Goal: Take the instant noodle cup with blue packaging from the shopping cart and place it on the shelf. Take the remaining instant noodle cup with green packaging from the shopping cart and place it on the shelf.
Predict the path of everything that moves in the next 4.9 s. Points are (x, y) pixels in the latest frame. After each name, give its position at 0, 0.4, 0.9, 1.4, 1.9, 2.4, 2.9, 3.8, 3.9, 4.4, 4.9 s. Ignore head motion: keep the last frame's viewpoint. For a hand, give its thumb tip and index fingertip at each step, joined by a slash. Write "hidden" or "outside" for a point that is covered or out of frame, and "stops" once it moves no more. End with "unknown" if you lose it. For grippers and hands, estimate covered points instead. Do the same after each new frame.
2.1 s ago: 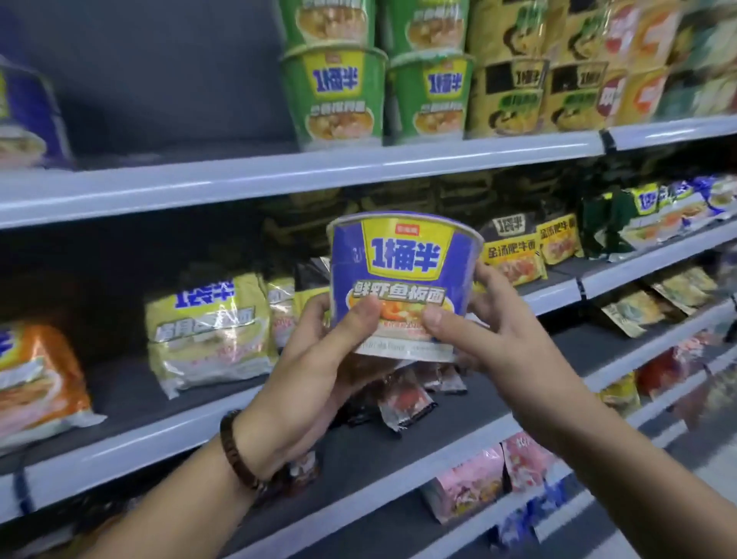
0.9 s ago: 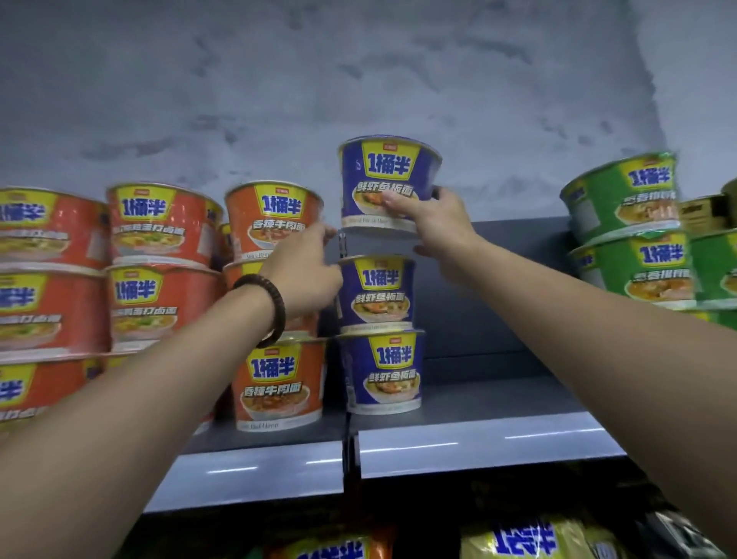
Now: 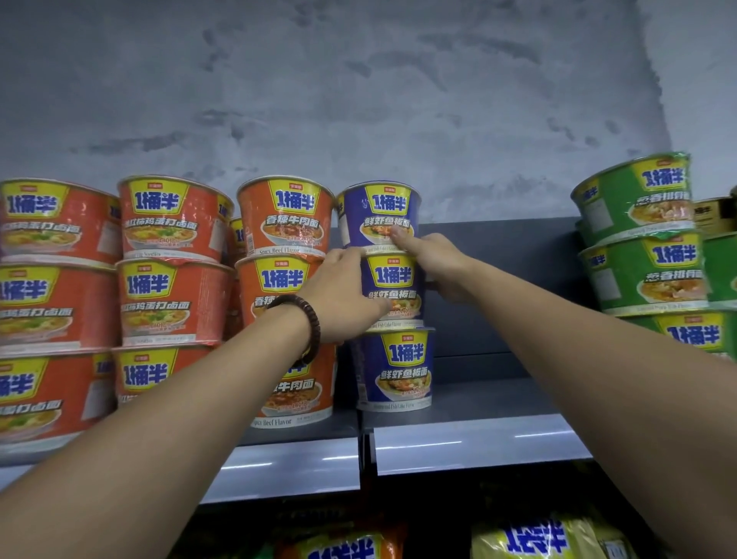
blue instant noodle cup: (379, 216) (344, 234) stops
green instant noodle cup: hidden hidden hidden hidden hidden hidden hidden outside outside outside (656, 324)
left hand: (393, 298)/(370, 249) (413, 295)/(387, 260) outside unknown
right hand: (388, 230)/(391, 250) (422, 227)/(433, 236) outside unknown

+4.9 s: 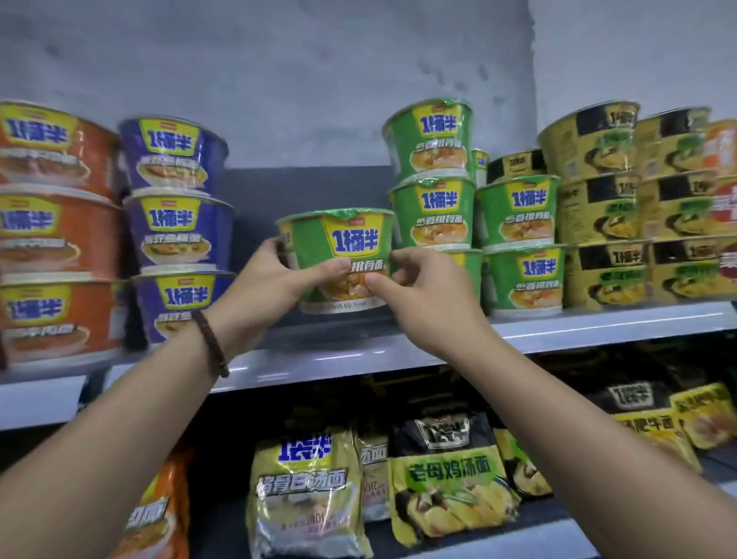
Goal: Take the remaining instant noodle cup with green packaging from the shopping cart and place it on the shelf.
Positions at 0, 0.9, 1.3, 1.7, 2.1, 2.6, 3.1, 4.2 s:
green instant noodle cup: (337, 260) (335, 296) stops
left hand: (355, 265)/(318, 245) (388, 316)/(359, 282) outside outside outside outside outside outside
right hand: (367, 274)/(381, 268) (437, 341)/(437, 336) outside outside outside outside outside outside

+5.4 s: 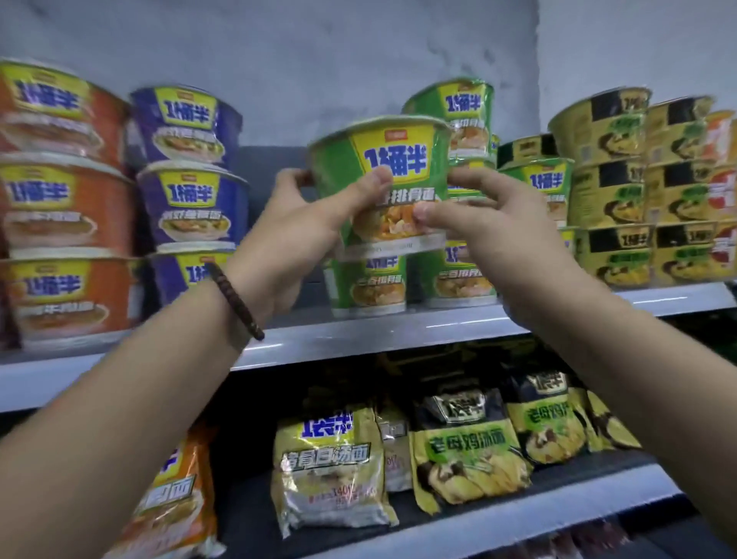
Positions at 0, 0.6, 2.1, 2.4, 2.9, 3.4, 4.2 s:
green instant noodle cup: (382, 187) (348, 197) hidden hidden hidden hidden hidden
left hand: (394, 174)/(340, 177) (359, 202)/(343, 203) outside outside outside outside outside
right hand: (414, 209)/(438, 180) (376, 212)/(377, 214) outside outside outside outside outside

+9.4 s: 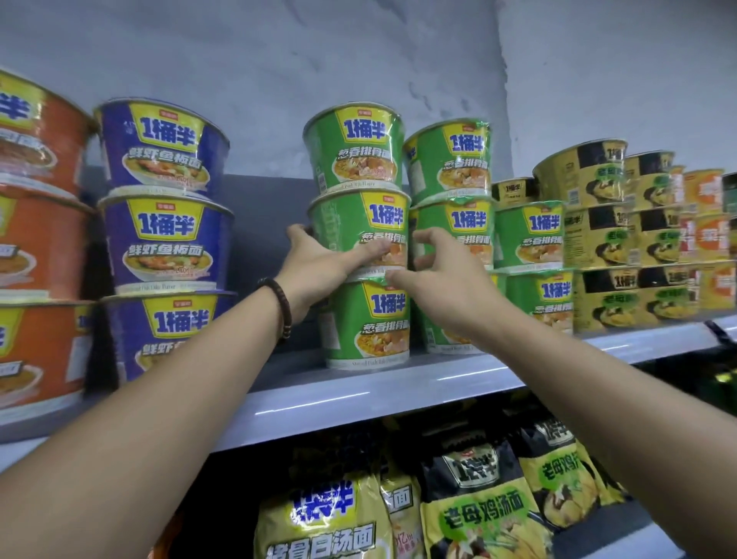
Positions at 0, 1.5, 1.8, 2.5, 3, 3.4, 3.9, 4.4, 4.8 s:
left hand: (390, 242)/(324, 231) (353, 217)/(308, 218) (327, 159)/(317, 190) (336, 171)/(331, 193) (341, 157)/(308, 146) (480, 225)/(463, 174) (498, 234)/(469, 189) (453, 214)/(445, 191) (215, 241)/(186, 188)
right hand: (385, 273)/(405, 241) (401, 252)/(414, 231) (388, 175)/(404, 151) (376, 185)/(394, 156) (470, 153)/(495, 140) (456, 162)/(488, 170) (450, 171)/(488, 157) (465, 134)/(486, 113) (268, 219)/(288, 194)

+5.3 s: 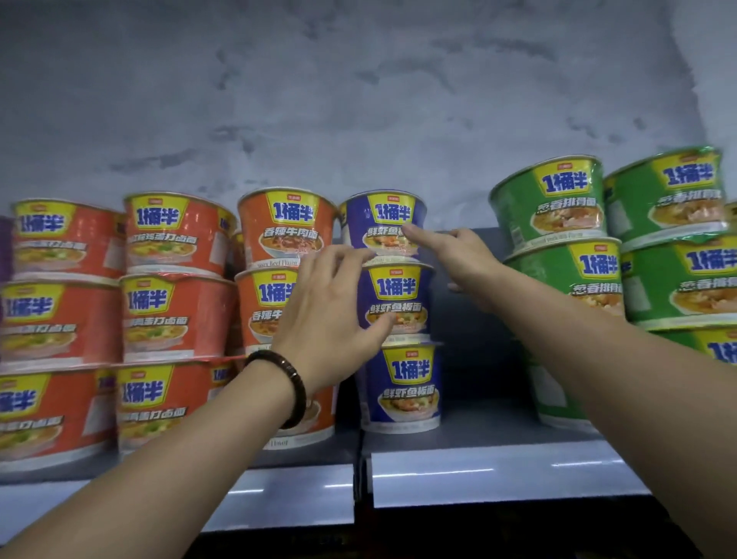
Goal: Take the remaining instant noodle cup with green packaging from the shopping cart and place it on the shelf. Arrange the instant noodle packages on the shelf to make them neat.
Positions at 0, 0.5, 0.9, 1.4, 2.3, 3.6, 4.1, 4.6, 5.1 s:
left hand: (396, 310)/(371, 249) (405, 276)/(367, 230) (402, 286)/(362, 227) (409, 363)/(385, 297) (334, 365)/(313, 330) outside outside outside outside
right hand: (406, 224)/(431, 242) (374, 245)/(389, 247) (380, 244)/(403, 253) (371, 346)/(410, 325) (374, 322)/(416, 289) outside outside outside outside

